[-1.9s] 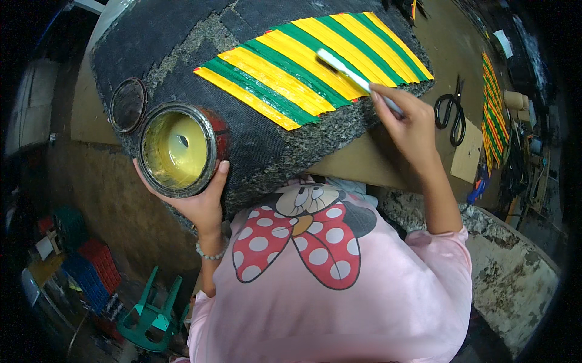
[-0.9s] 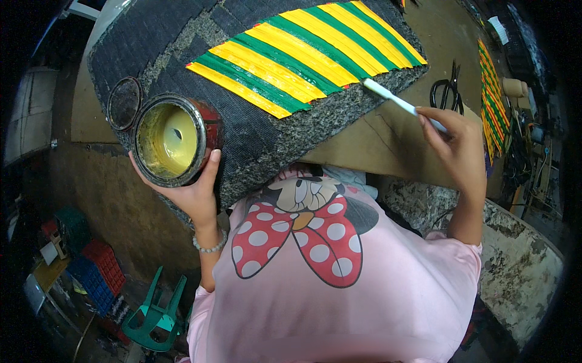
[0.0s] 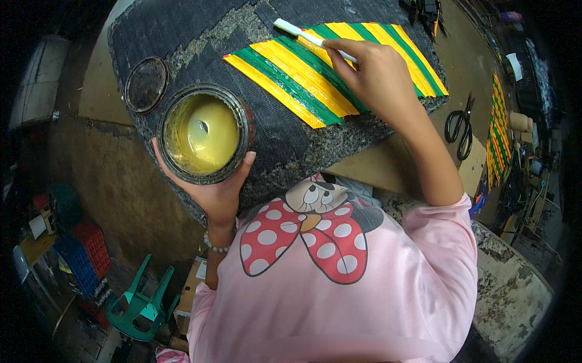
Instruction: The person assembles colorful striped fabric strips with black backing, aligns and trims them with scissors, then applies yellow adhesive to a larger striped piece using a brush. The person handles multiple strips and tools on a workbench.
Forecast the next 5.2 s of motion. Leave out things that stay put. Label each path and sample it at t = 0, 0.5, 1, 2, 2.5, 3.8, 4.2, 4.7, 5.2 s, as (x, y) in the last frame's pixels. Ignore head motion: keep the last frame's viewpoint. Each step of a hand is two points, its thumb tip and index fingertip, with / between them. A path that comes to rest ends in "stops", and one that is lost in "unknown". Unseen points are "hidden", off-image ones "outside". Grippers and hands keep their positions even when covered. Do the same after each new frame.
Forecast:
open red glue can: (206, 135) (207, 131) (209, 130) (284, 103) (284, 88) hidden (192, 133) (196, 132) (197, 131)
white toothbrush: (316, 40) (367, 73) (288, 30) (337, 116) (357, 98) (369, 55) (387, 68) (442, 127) (427, 109)
left hand: (253, 154)/(157, 138) (253, 153)/(157, 137) (254, 153)/(159, 134) (309, 141)/(223, 87) (318, 127)/(222, 69) unknown
right hand: (338, 61)/(336, 54) (390, 97)/(386, 86) (315, 48)/(313, 38) (364, 131)/(356, 120) (396, 121)/(379, 109) (385, 70)/(384, 62) (401, 81)/(400, 74) (453, 141)/(451, 134) (438, 121)/(437, 114)

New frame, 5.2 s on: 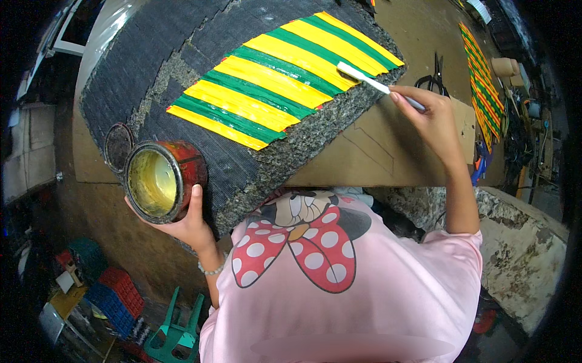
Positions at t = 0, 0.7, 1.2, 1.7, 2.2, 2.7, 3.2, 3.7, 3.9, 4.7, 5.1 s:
open red glue can: (164, 180) (166, 180) (185, 162) (243, 135) (214, 128) (175, 148) (168, 156) (164, 162) (169, 158) (183, 150) (185, 149)
white toothbrush: (381, 87) (322, 53) (414, 92) (287, 134) (373, 138) (385, 94) (340, 63) (302, 40) (349, 62) (413, 90) (389, 90)
left hand: (195, 183)/(129, 195) (197, 183)/(130, 195) (231, 177)/(135, 172) (276, 162)/(181, 132) (263, 153)/(154, 131) (221, 160)/(125, 159) (210, 166)/(123, 168) (204, 170)/(122, 173) (210, 167)/(125, 169) (225, 163)/(130, 156) (227, 163)/(132, 154)
right hand: (396, 97)/(395, 89) (340, 63)/(340, 56) (431, 115)/(430, 106) (319, 141)/(317, 133) (405, 154)/(383, 152) (398, 106)/(397, 97) (354, 72)/(355, 64) (317, 47)/(321, 38) (365, 70)/(367, 62) (427, 102)/(426, 94) (406, 105)/(405, 95)

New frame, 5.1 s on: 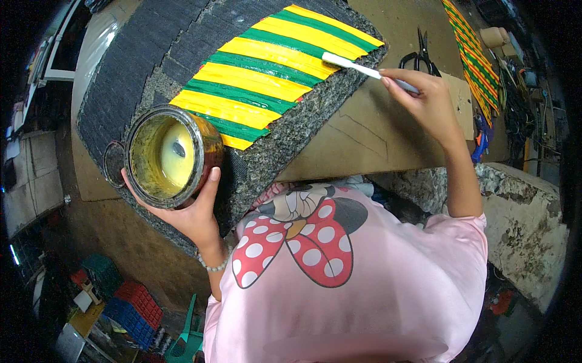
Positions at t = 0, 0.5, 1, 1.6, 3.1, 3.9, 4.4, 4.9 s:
open red glue can: (173, 157) (174, 159) (171, 163) (163, 174) (169, 160) (188, 128) (170, 145) (169, 149)
white toothbrush: (371, 73) (469, 77) (372, 65) (281, 24) (261, 8) (255, 176) (324, 45) (287, 30)
left hand: (215, 166)/(125, 168) (219, 170)/(128, 170) (214, 173)/(125, 177) (205, 180)/(119, 189) (220, 172)/(121, 174) (240, 150)/(135, 143) (222, 157)/(126, 157) (218, 161)/(126, 163)
right hand: (391, 85)/(389, 75) (475, 102)/(476, 85) (388, 75)/(388, 66) (298, 30)/(302, 24) (280, 14)/(279, 7) (290, 148)/(291, 161) (340, 50)/(341, 45) (303, 35)/(306, 29)

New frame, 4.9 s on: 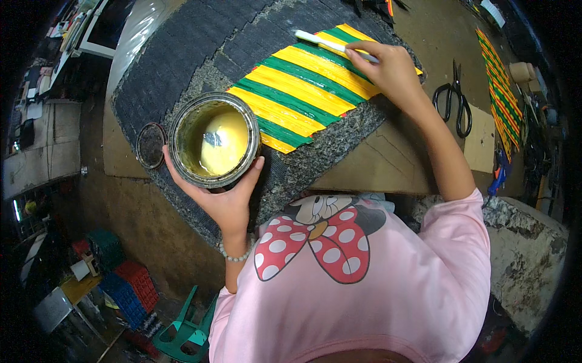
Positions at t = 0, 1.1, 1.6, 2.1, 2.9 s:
open red glue can: (215, 141) (270, 124) (279, 122) (264, 115) (205, 137)
white toothbrush: (337, 47) (410, 133) (337, 121) (411, 111) (406, 75)
left hand: (261, 160)/(167, 145) (311, 158)/(212, 114) (310, 157)/(221, 111) (303, 147)/(207, 108) (242, 154)/(159, 139)
right hand: (352, 55)/(354, 49) (434, 150)/(431, 136) (365, 131)/(358, 125) (445, 142)/(419, 138) (418, 86)/(417, 78)

